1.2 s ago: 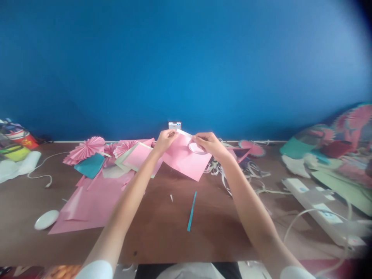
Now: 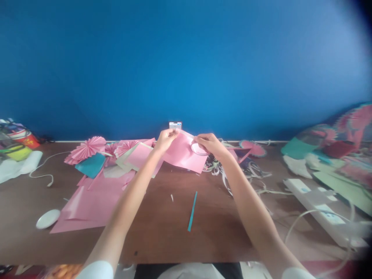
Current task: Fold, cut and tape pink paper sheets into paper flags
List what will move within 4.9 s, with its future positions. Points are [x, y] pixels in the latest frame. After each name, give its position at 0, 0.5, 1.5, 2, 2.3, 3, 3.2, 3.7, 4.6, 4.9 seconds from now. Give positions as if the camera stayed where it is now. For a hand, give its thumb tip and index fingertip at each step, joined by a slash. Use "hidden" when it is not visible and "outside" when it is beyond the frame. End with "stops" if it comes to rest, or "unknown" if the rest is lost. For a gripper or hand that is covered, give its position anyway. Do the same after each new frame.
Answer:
pink paper sheet: [183, 153] [183, 153] [182, 152] [176, 150] [173, 147] [170, 145] [171, 147] [169, 145] [167, 146] [167, 147]
white tape roll: [199, 148] [199, 148] [201, 148] [204, 147] [208, 146] [204, 150] stops
left hand: [181, 131]/[180, 134] [180, 131]/[180, 133] [178, 130]/[175, 138] [171, 126]/[171, 132] [169, 126]/[170, 131] [169, 126]/[173, 127] [168, 127]/[171, 128] [166, 125]/[168, 127] [163, 122]/[164, 125] [162, 123]/[163, 126]
right hand: [195, 137]/[194, 145] [195, 138]/[194, 145] [194, 139]/[194, 145] [200, 138]/[199, 139] [201, 140]/[201, 141] [198, 149]/[196, 145] [198, 148]/[195, 141] [198, 146]/[194, 138] [201, 148]/[195, 139] [200, 149]/[194, 140]

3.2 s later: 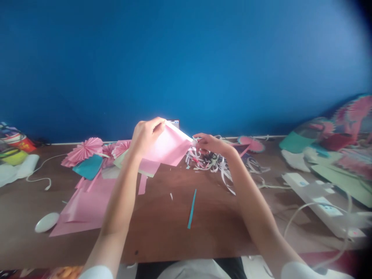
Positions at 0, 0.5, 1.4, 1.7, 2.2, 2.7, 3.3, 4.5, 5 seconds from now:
pink paper sheet: [167, 146] [165, 144] [163, 145] [162, 146] [159, 149] [160, 150] [157, 149] [167, 142] [171, 157]
white tape roll: [202, 146] [201, 145] [202, 146] [202, 146] [201, 148] [202, 147] [204, 146] [216, 139] [211, 143]
left hand: [164, 125]/[167, 127] [160, 123]/[163, 125] [157, 120]/[159, 124] [156, 121]/[158, 125] [155, 122]/[156, 125] [152, 121]/[153, 125] [145, 119]/[146, 123] [165, 120]/[166, 126] [160, 137]/[160, 137]
right hand: [196, 146]/[193, 139] [195, 143]/[192, 136] [198, 145]/[192, 137] [197, 146]/[191, 138] [194, 148]/[189, 142] [195, 147]/[190, 142] [200, 144]/[193, 141] [212, 135]/[208, 134] [209, 139]/[202, 137]

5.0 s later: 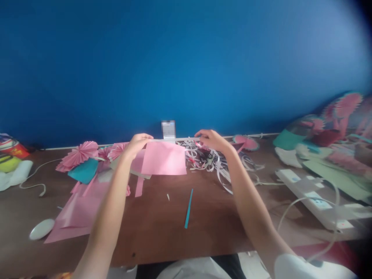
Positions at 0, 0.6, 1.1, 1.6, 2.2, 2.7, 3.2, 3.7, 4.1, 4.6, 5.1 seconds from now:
pink paper sheet: [164, 159] [169, 163] [171, 164] [167, 166] [167, 159] [170, 158] [171, 157] [171, 157] [171, 158] [165, 163] [169, 159]
white tape roll: [203, 143] [199, 147] [199, 147] [197, 145] [194, 142] [199, 140] [200, 139] [200, 139] [200, 139] [200, 138] [203, 137]
left hand: [153, 140]/[154, 139] [160, 139]/[159, 145] [168, 157]/[169, 150] [159, 157]/[162, 152] [158, 150]/[162, 146] [160, 147]/[162, 143] [161, 147]/[163, 142] [160, 146]/[163, 142] [160, 148]/[163, 142] [163, 149]/[167, 142] [166, 145]/[170, 143]
right hand: [201, 139]/[195, 138] [199, 146]/[191, 145] [199, 145]/[190, 145] [196, 143]/[189, 144] [191, 137]/[188, 140] [194, 136]/[192, 137] [195, 134]/[193, 133] [195, 134]/[192, 135] [195, 134]/[192, 135] [196, 134]/[193, 135] [200, 133]/[197, 134]

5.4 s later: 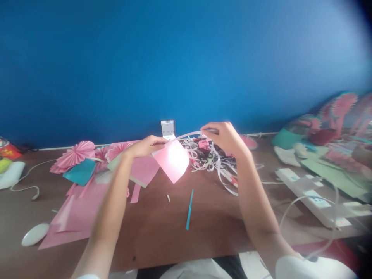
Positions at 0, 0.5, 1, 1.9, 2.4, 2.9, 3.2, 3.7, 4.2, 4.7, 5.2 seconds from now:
pink paper sheet: [172, 160] [173, 164] [177, 169] [181, 183] [182, 180] [183, 177] [183, 175] [179, 172] [180, 180] [184, 168] [180, 163]
left hand: [168, 146]/[173, 145] [167, 150]/[173, 143] [169, 153]/[177, 145] [172, 166]/[180, 163] unknown
right hand: [205, 132]/[202, 133] [205, 132]/[202, 133] [206, 132]/[202, 133] [203, 137]/[198, 139] [203, 137]/[199, 140] [207, 137]/[201, 140] [208, 139]/[202, 141] [208, 136]/[202, 138] [205, 136]/[199, 137] [205, 134]/[199, 136] [209, 137]/[204, 141]

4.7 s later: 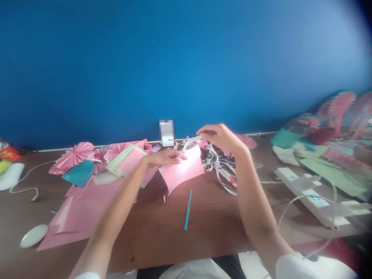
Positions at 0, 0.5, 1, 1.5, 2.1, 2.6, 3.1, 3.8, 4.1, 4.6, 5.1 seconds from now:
pink paper sheet: [181, 168] [177, 163] [177, 166] [174, 163] [177, 159] [176, 161] [176, 167] [173, 167] [173, 169] [174, 170] [161, 165]
white tape roll: [205, 139] [206, 141] [199, 144] [199, 143] [201, 141] [200, 141] [201, 141] [200, 141] [199, 142] [196, 146] [193, 147]
left hand: [182, 162]/[188, 159] [177, 154]/[182, 152] [175, 156]/[183, 149] [175, 150]/[180, 146] [176, 148]/[182, 142] [177, 149]/[184, 143] [176, 150]/[187, 143] [173, 151]/[184, 147] [175, 153]/[184, 148] [169, 154]/[180, 152] [184, 155]/[183, 147]
right hand: [202, 135]/[197, 136] [206, 138]/[201, 141] [193, 141]/[192, 144] [195, 140]/[193, 143] [195, 138]/[194, 140] [195, 138]/[194, 140] [197, 137]/[195, 139] [196, 137]/[192, 138] [196, 137]/[190, 137] [192, 142]/[187, 141] [189, 145]/[185, 148]

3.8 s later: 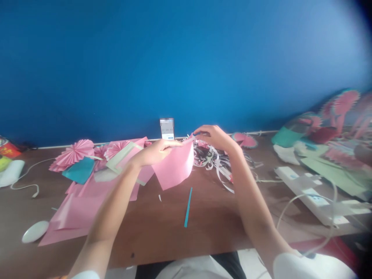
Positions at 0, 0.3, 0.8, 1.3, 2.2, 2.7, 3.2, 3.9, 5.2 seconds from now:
pink paper sheet: [174, 165] [175, 167] [178, 168] [162, 163] [177, 160] [178, 161] [174, 166] [175, 165] [167, 174]
white tape roll: [201, 139] [200, 141] [197, 144] [194, 145] [195, 143] [195, 143] [192, 145] [192, 145] [206, 134]
left hand: [174, 149]/[185, 145] [175, 151]/[185, 146] [170, 152]/[181, 150] [185, 154]/[184, 145] [178, 149]/[184, 147] [186, 147]/[187, 148] [180, 147]/[184, 149] [183, 146]/[184, 150] [181, 149]/[182, 143]
right hand: [197, 135]/[193, 136] [197, 135]/[191, 136] [193, 140]/[187, 139] [190, 143]/[186, 146] [191, 141]/[187, 142] [190, 142]/[187, 144] [187, 146]/[185, 148] [188, 144]/[185, 147] [208, 125]/[208, 129]

